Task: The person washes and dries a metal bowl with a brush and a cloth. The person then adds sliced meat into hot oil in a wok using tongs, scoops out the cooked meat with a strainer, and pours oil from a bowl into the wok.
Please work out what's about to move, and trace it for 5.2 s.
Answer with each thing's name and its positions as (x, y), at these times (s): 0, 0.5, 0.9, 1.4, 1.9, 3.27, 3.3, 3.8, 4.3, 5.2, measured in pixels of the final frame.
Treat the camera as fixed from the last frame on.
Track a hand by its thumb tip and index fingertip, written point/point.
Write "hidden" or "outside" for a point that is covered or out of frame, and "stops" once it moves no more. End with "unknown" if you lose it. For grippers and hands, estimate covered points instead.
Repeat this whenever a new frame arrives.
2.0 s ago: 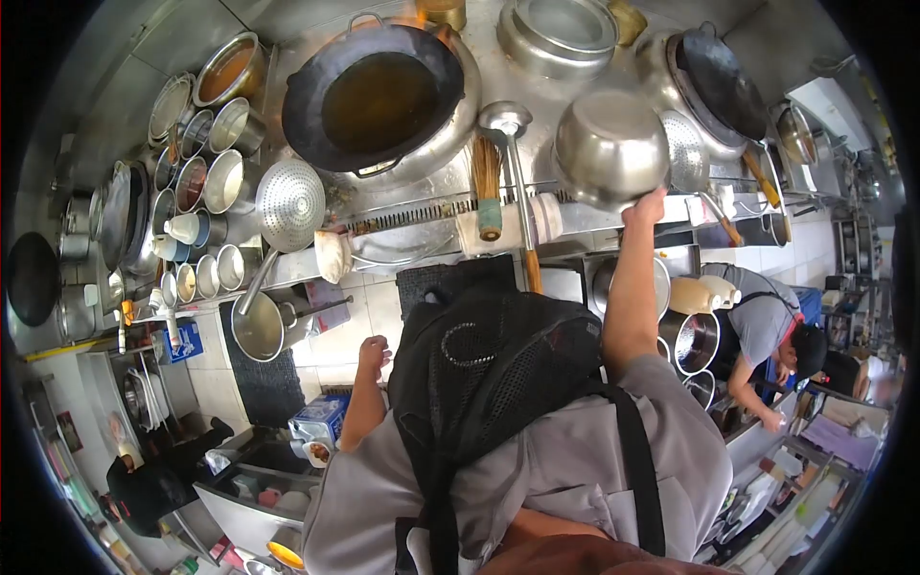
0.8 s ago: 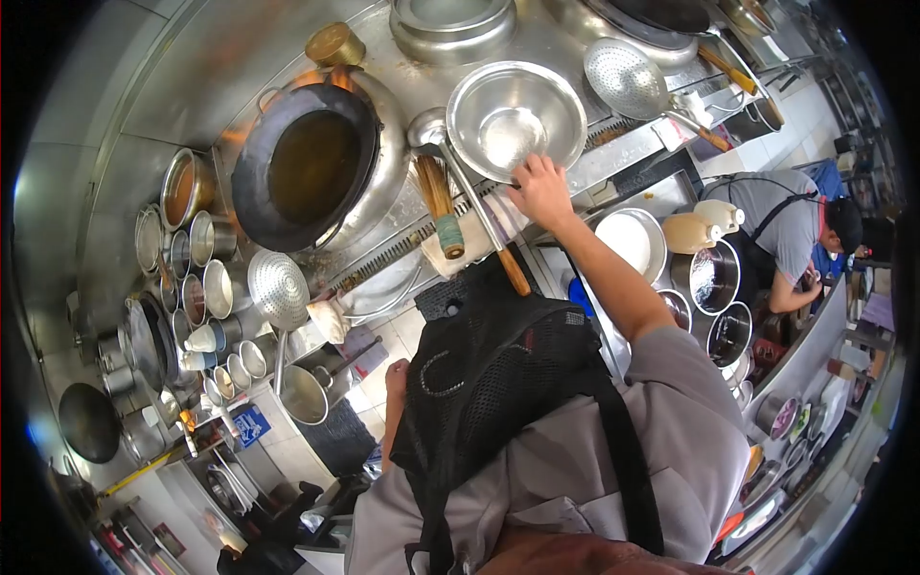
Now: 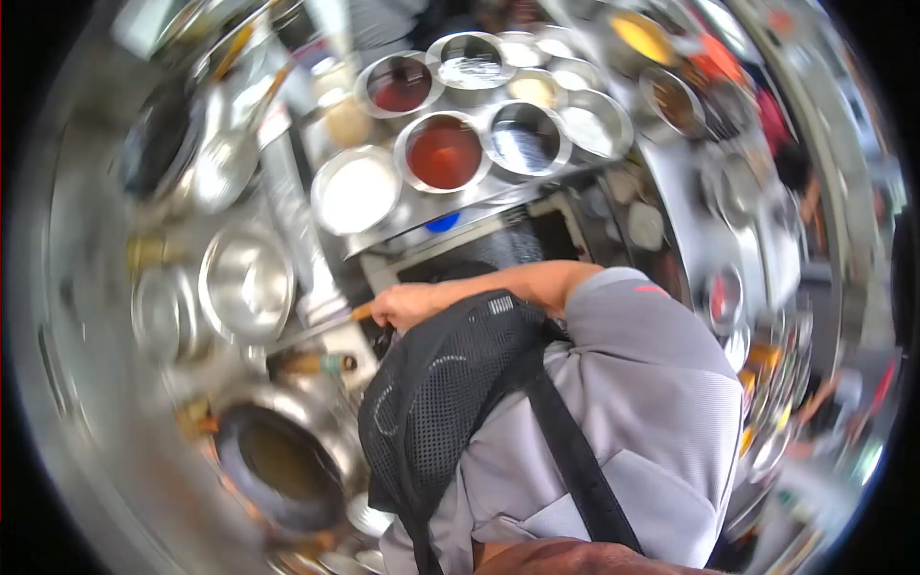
white paper towel: hidden hidden hidden hidden (679, 194) (685, 186) (685, 186) (697, 186) (633, 221) (320, 229)
left hand: (421, 407)/(420, 411) (480, 305)/(470, 305) (519, 289)/(516, 287) (554, 271)/(550, 268) (542, 245)/(538, 241) (528, 231)/(526, 228) (528, 231)/(526, 228) (527, 231)/(525, 229) (588, 234)/(588, 219) (416, 479)/(418, 495)
right hand: (394, 321)/(387, 320) (577, 325)/(571, 312) (590, 303)/(586, 298) (663, 247)/(665, 244) (682, 192)/(685, 189) (695, 188)/(695, 184) (692, 188)/(693, 185) (704, 193)/(709, 191) (646, 227)/(647, 221) (319, 232)/(311, 218)

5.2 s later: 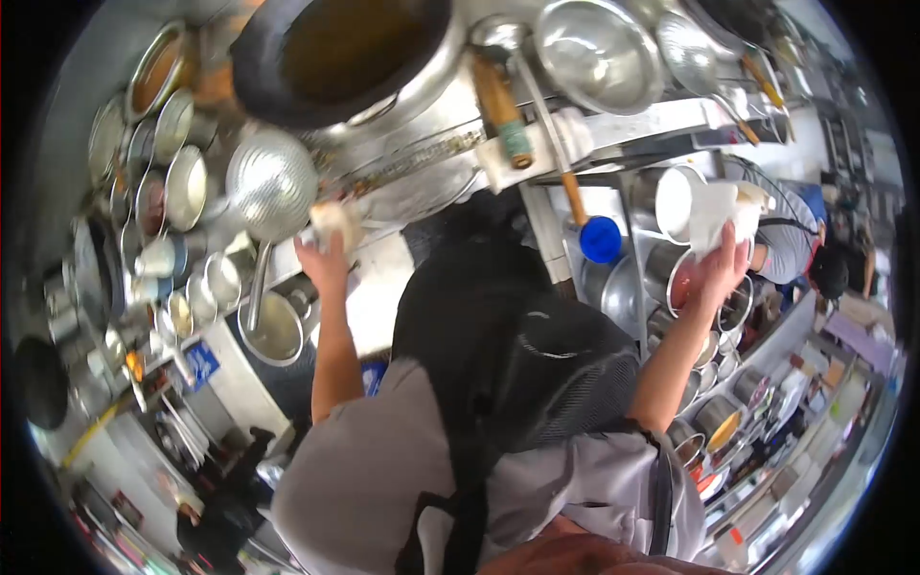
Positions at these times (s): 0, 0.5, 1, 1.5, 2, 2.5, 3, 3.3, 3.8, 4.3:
large steel mixing bowl: (598, 55) (598, 55) (597, 54) (604, 50) (623, 42) (629, 47) (621, 53) (625, 44) (626, 50) (604, 55)
white paper towel: (722, 218) (602, 64) (545, 53) (566, 54) (592, 57) outside (653, 35) (651, 19) (612, 12) (644, 60)
folded off-white cloth: (335, 224) (433, 138) (551, 65) (558, 50) (576, 18) (602, 10) (600, 14) (573, 10) (605, 10) (564, 30)
left hand: (338, 231)/(309, 232) (432, 126)/(407, 117) (559, 58)/(535, 52) (564, 46)/(544, 40) (583, 26)/(568, 11) (604, 22)/(594, 3) (604, 27)/(594, 11) (584, 17)/(565, 2) (605, 21)/(595, 4) (575, 29)/(558, 19)
right hand: (728, 225)/(732, 215) (608, 81)/(610, 79) (560, 78)/(551, 70) (553, 51)/(548, 46) (601, 48)/(592, 45) (631, 10)/outside (641, 30)/(653, 35) (647, 17)/(660, 19) (626, 9)/(626, 5) (637, 47)/(649, 58)

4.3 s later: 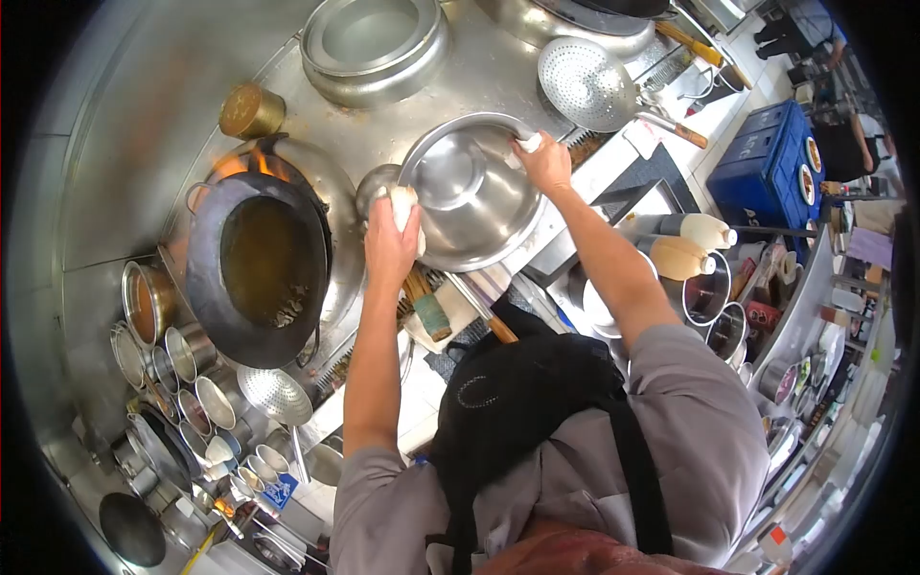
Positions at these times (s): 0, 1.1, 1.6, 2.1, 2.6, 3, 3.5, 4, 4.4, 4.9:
white paper towel: (530, 142) (532, 198) (487, 226) (487, 208) (455, 124) (469, 127) (452, 142) (437, 157) (451, 204) (464, 197)
folded off-white cloth: (407, 213) (393, 185) (398, 196) (397, 200) (407, 202) (404, 193) (402, 180) (403, 183) (399, 198) (401, 203)
left hand: (417, 205)/(397, 201) (407, 186)/(387, 187) (407, 192)/(390, 192) (406, 192)/(391, 192) (415, 192)/(400, 191) (411, 190)/(394, 189) (412, 184)/(396, 181) (411, 184)/(395, 181) (407, 194)/(391, 194) (407, 194)/(390, 193)
right hand: (513, 138)/(535, 137) (525, 196)/(547, 198) (488, 239)/(499, 225) (488, 231)/(487, 223) (441, 141)/(448, 125) (492, 155)/(490, 147) (431, 186)/(420, 171) (447, 175)/(439, 155) (451, 201)/(445, 185) (437, 216)/(437, 208)

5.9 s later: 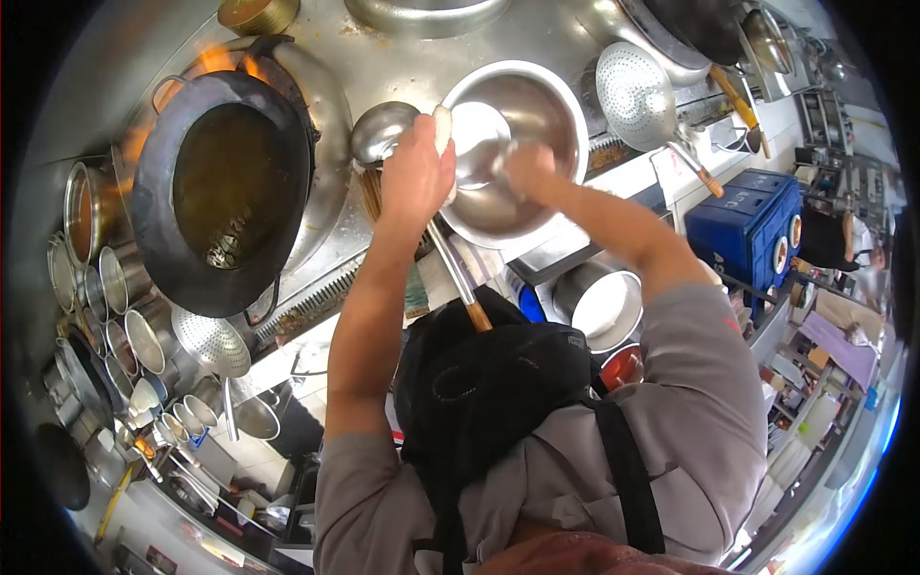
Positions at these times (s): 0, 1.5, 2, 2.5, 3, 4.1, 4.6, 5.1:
white paper towel: (503, 161) (570, 92) (517, 91) (212, 561) outside hidden hidden hidden
folded off-white cloth: (443, 141) (386, 164) (302, 414) (358, 530) (384, 543) (359, 544) (341, 552) (318, 520)
left hand: (446, 144)/(424, 132) (407, 174)/(384, 169) (315, 419)/(296, 406) (357, 532)/(356, 526) (378, 545)/(380, 542) (354, 546)/(363, 543) (338, 559)/(330, 549) (306, 531)/(304, 508)
right hand: (503, 177)/(506, 167) (594, 95)/(594, 95) (527, 45)/(499, 12) outside/(193, 574) outside (292, 482)/(292, 475) (293, 495)/(295, 490) (367, 431)/(369, 425)

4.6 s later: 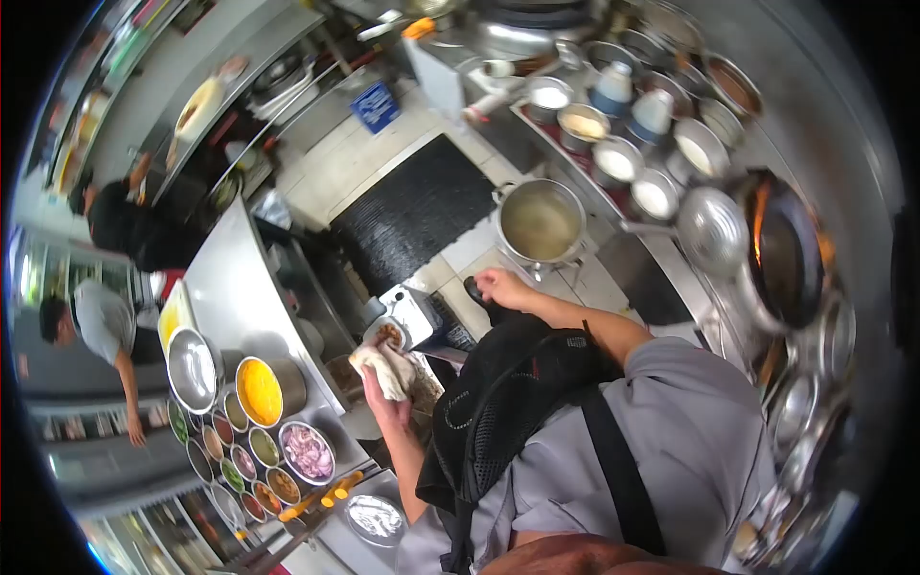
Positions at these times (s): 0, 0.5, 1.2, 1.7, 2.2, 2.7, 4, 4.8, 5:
large steel mixing bowl: (793, 411) (793, 411) (812, 424) (829, 429) (702, 277) (398, 37) outside outside outside
folded off-white cloth: (385, 369) (631, 369) (787, 393) (804, 401) (600, 327) (373, 104) (380, 5) (586, 32) (663, 146)
left hand: (365, 362)/(374, 344) (639, 357)/(641, 346) (799, 393)/(793, 387) (811, 405)/(812, 388) (615, 323)/(601, 298) (368, 92)/(355, 90) (384, 9)/(378, 2) (581, 5)/(609, 22) (664, 126)/(682, 140)
right hand: (480, 283)/(480, 284) (637, 393)/(633, 391) (754, 473)/(750, 468) (731, 457)/(725, 454) (670, 395)/(667, 388) (596, 304)/(595, 301) (461, 211)/(462, 219) (529, 375)/(528, 373) (544, 412)/(542, 410)

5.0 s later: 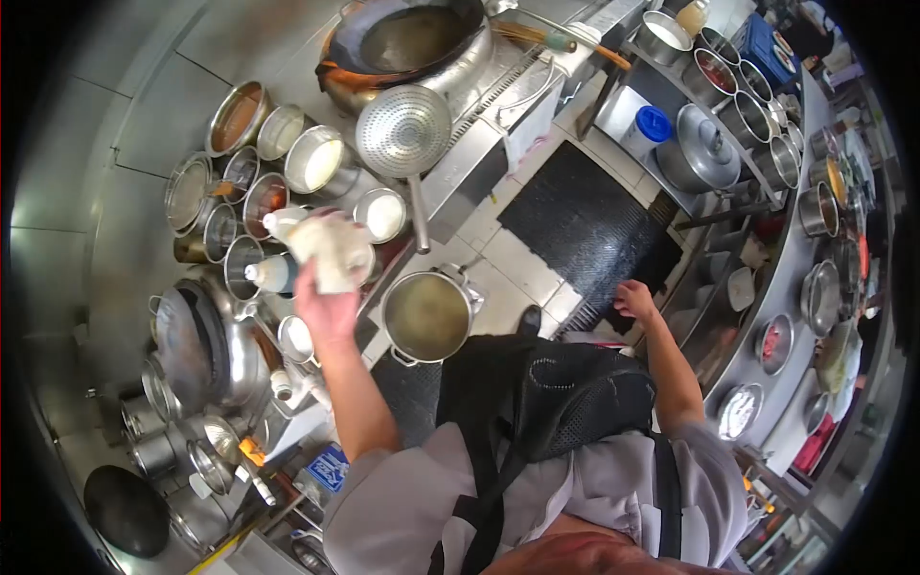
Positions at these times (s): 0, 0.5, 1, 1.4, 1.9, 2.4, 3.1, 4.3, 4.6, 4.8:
folded off-white cloth: (332, 252) (460, 176) (463, 146) (461, 150) (461, 150) (461, 150) (461, 150) (461, 150) hidden hidden
small steel bowl of sliced meat: (775, 345) (775, 345) (775, 345) (775, 345) (775, 345) (721, 300) (636, 329) (587, 247) (539, 102) (514, 55)
long metal tongs: hidden hidden hidden hidden (493, 261) (493, 261) (477, 270) (643, 109) (607, 68) (563, 36)
left hand: (311, 262)/(318, 227) (460, 171)/(437, 172) (468, 143)/(449, 157) (590, 235)/(595, 266) (774, 320)/(768, 315) (735, 282)/(731, 301) (659, 318)/(652, 336) (615, 269)/(586, 276) (557, 139)/(531, 138) (527, 87)/(506, 85)
right hand: (619, 288)/(616, 288) (636, 156)/(633, 155) (634, 113)/(630, 115) (594, 108)/(587, 114) (625, 168)/(614, 176) (594, 192)/(581, 195) (458, 276)/(450, 276) (695, 121)/(673, 124) (661, 54)/(633, 37) (618, 23)/(597, 12)

